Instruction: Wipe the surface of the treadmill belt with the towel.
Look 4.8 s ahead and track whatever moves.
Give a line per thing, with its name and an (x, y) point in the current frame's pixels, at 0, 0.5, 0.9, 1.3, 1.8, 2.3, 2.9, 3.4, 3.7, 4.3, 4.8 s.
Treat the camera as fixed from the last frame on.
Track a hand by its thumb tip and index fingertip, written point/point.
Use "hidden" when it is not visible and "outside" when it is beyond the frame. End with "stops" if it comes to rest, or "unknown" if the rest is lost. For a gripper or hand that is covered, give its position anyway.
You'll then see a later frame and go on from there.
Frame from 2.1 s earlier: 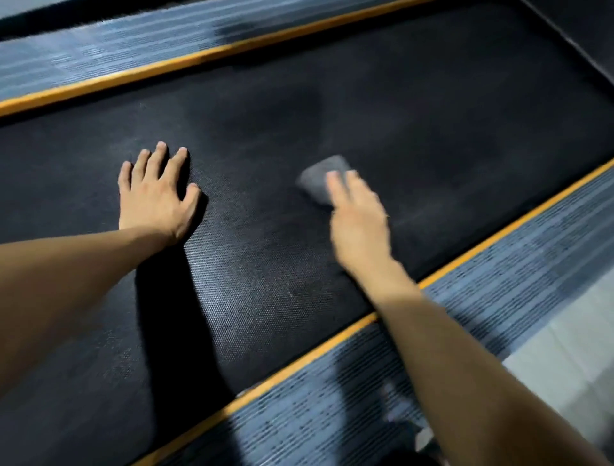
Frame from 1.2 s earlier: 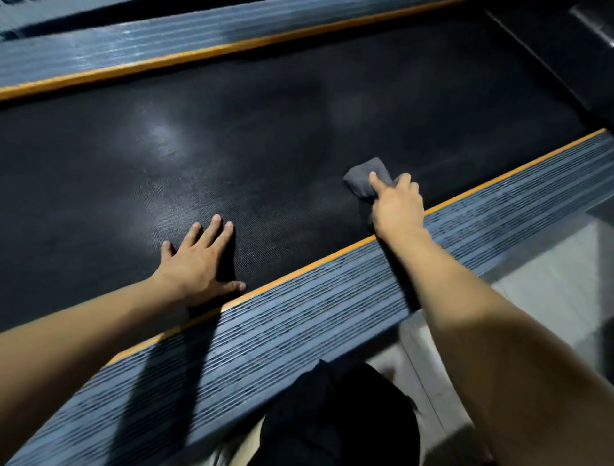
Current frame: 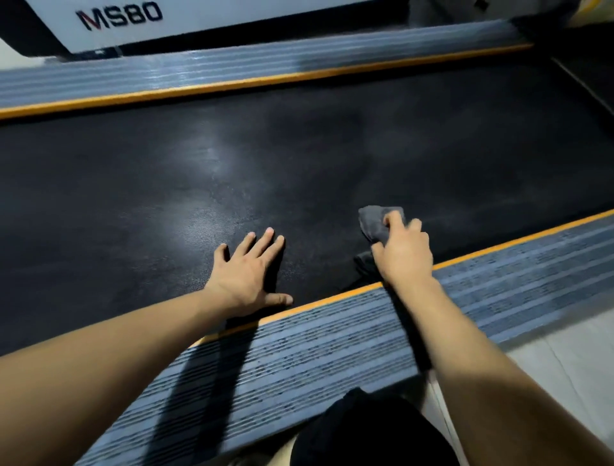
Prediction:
small gray towel: (378, 227) (296, 217) (265, 149) (246, 107) (253, 104) (264, 115) (258, 131) (283, 147) (190, 178) (198, 203) (314, 195)
left hand: (295, 296)/(282, 231) (224, 239)/(224, 211) (172, 173)/(169, 150) (172, 171)/(169, 147) (171, 169)/(168, 145) (169, 169)/(156, 142) (169, 169)/(154, 143) (165, 168)/(155, 143) (160, 168)/(154, 143) (161, 167)/(155, 143) (162, 169)/(149, 150)
right hand: (380, 244)/(389, 225) (297, 240)/(302, 213) (264, 163)/(269, 139) (245, 117)/(252, 101) (257, 117)/(260, 98) (271, 130)/(273, 108) (260, 152)/(262, 128) (284, 168)/(291, 142) (213, 205)/(202, 165) (217, 234)/(207, 191) (314, 213)/(323, 186)

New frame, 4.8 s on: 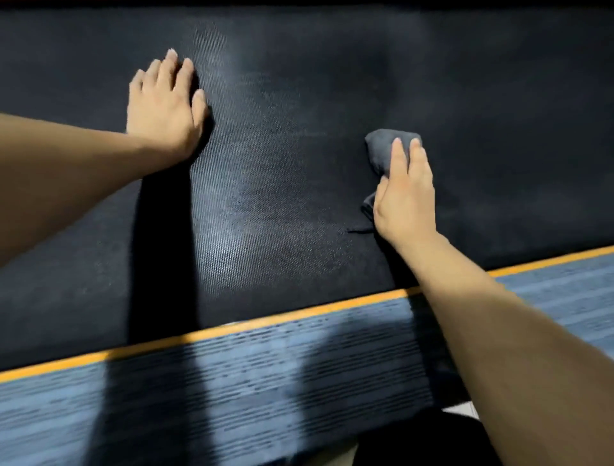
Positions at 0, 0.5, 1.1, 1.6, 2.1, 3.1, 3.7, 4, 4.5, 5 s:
small gray towel: (390, 155) (337, 181) (340, 216) (389, 216) (257, 235) (225, 87) (96, 40) (216, 30) (240, 60) (179, 95)
left hand: (199, 97)/(182, 68) (186, 231)/(192, 188) (178, 228)/(186, 186) (174, 228)/(184, 186) (179, 229)/(184, 187) (134, 169)/(137, 138) (99, 141)/(100, 110) (96, 137)/(86, 100) (52, 198)/(52, 155) (54, 204)/(48, 160)
right hand: (386, 179)/(403, 144) (329, 208)/(343, 174) (338, 245)/(344, 207) (382, 241)/(393, 210) (273, 273)/(256, 228) (240, 106)/(234, 72) (122, 66)/(107, 25) (215, 59)/(224, 24) (245, 82)/(254, 47) (197, 124)/(193, 81)

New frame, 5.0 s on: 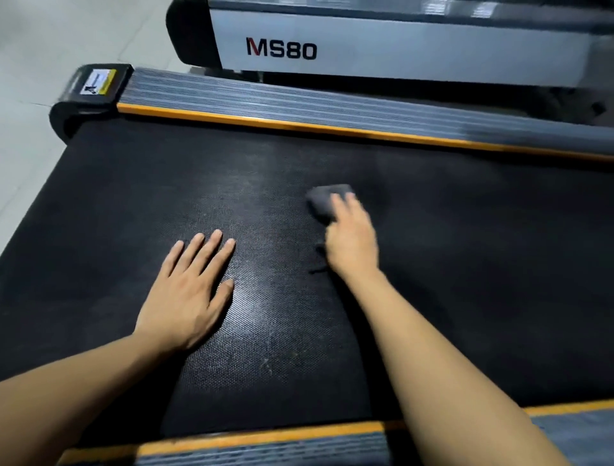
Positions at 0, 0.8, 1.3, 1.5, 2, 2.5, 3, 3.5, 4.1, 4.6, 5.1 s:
small gray towel: (327, 203) (359, 229) (384, 264) (295, 285) (406, 308) (372, 316) (228, 345) (221, 217) (226, 138) (225, 146) (208, 158)
left hand: (229, 278)/(228, 241) (223, 275)/(212, 239) (200, 326)/(198, 286) (204, 358)/(196, 300) (212, 421)/(201, 311) (211, 421)/(199, 310) (208, 414)/(188, 315) (138, 296)/(145, 265) (132, 260)/(132, 222) stops
right hand: (337, 226)/(340, 195) (353, 259)/(365, 228) (378, 293)/(397, 259) (293, 319)/(307, 283) (406, 336)/(409, 301) (372, 342)/(378, 303) (232, 372)/(235, 324) (221, 232)/(229, 201) (227, 151)/(234, 135) (234, 162)/(235, 140) (226, 181)/(216, 155)

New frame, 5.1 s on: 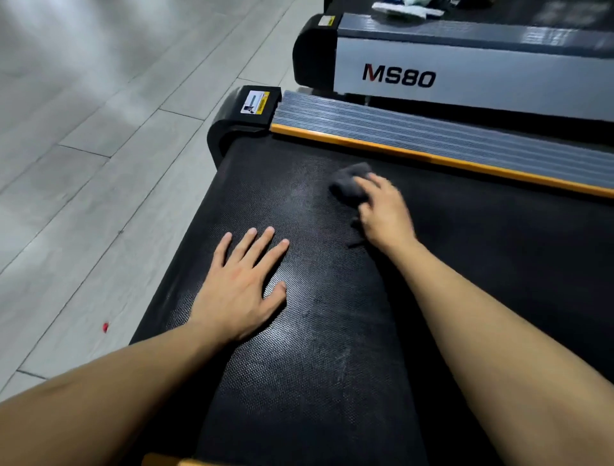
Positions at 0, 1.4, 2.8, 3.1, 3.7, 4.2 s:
small gray towel: (351, 184) (392, 229) (255, 315) (413, 333) (374, 331) (181, 393)
left hand: (285, 280)/(284, 240) (238, 356)/(237, 303) (245, 359)/(226, 290) (193, 428)/(176, 325) (188, 434)/(166, 332) (143, 416)/(140, 354)
right hand: (366, 209)/(358, 181) (395, 258)/(397, 232) (262, 358)/(271, 309) (415, 365)/(415, 325) (368, 359)/(373, 320) (209, 421)/(182, 385)

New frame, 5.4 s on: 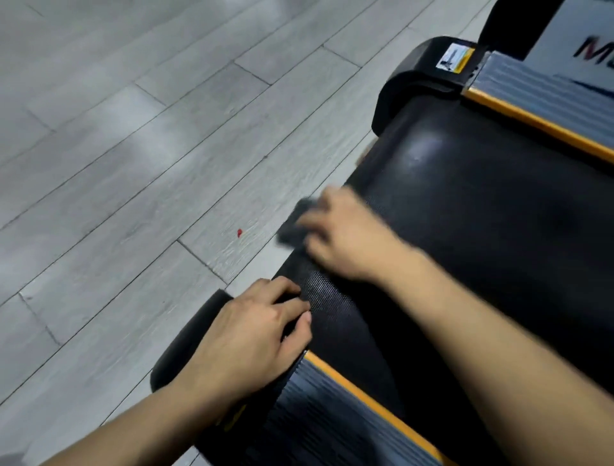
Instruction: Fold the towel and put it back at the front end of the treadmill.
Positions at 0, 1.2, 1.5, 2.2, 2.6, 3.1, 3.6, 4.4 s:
small gray towel: (300, 224) (371, 151) (460, 116) (403, 114) (341, 223) (338, 318) (444, 411) (423, 337)
left hand: (307, 314)/(306, 314) (377, 241)/(382, 203) (381, 237)/(386, 195) (372, 232)/(374, 199) (321, 228)/(317, 210) (330, 307)/(308, 280) (413, 371)/(447, 377) (430, 359)/(383, 330)
right hand: (307, 236)/(296, 222) (391, 162)/(382, 145) (472, 129)/(469, 111) (416, 128)/(410, 110) (351, 252)/(339, 223) (354, 363)/(343, 318) (508, 424)/(537, 369) (460, 323)/(457, 311)

